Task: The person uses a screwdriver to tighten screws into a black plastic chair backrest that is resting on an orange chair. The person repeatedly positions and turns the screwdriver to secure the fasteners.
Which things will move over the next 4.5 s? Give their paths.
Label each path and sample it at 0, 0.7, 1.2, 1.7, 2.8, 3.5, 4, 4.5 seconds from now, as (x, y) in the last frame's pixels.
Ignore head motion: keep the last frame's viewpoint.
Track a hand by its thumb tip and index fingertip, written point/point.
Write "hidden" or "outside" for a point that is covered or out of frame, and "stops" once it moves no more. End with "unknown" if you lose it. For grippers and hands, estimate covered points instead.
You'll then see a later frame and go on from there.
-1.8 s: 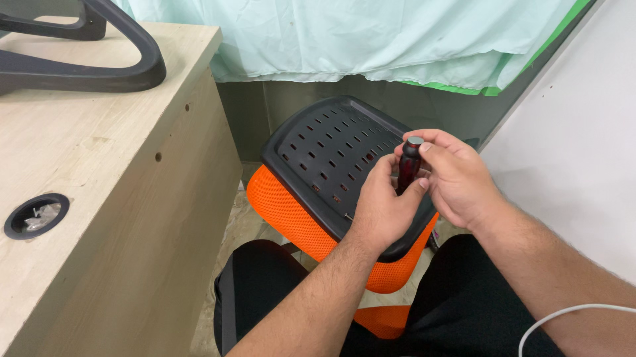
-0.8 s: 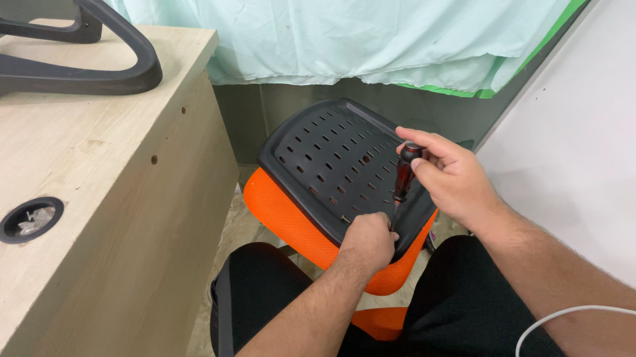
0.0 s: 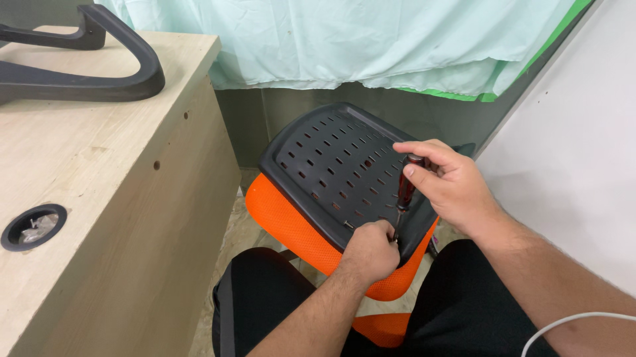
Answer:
right hand: (406, 168)/(392, 148) (422, 159)/(401, 142) (417, 163)/(402, 140) (423, 159)/(399, 149) (424, 159)/(407, 145) (414, 163)/(400, 146) (427, 155)/(408, 148) (412, 160)/(398, 147)

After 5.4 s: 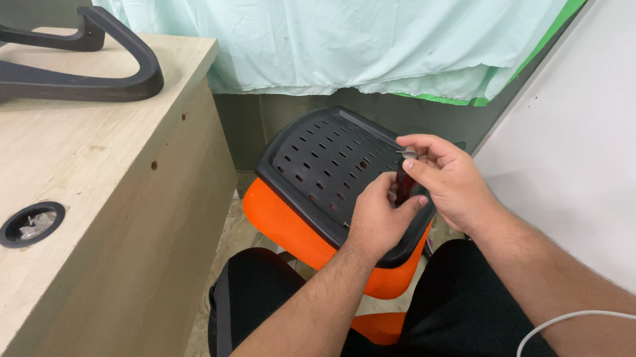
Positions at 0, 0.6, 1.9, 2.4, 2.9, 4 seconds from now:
left hand: (422, 202)/(405, 189) (419, 187)/(407, 177) (409, 175)/(404, 175) (406, 170)/(416, 180) (412, 180)/(416, 181) (401, 240)/(395, 239)
right hand: (411, 161)/(397, 146) (415, 153)/(406, 150) (416, 154)/(401, 148) (424, 153)/(405, 148) (418, 156)/(405, 146) (429, 156)/(411, 145)

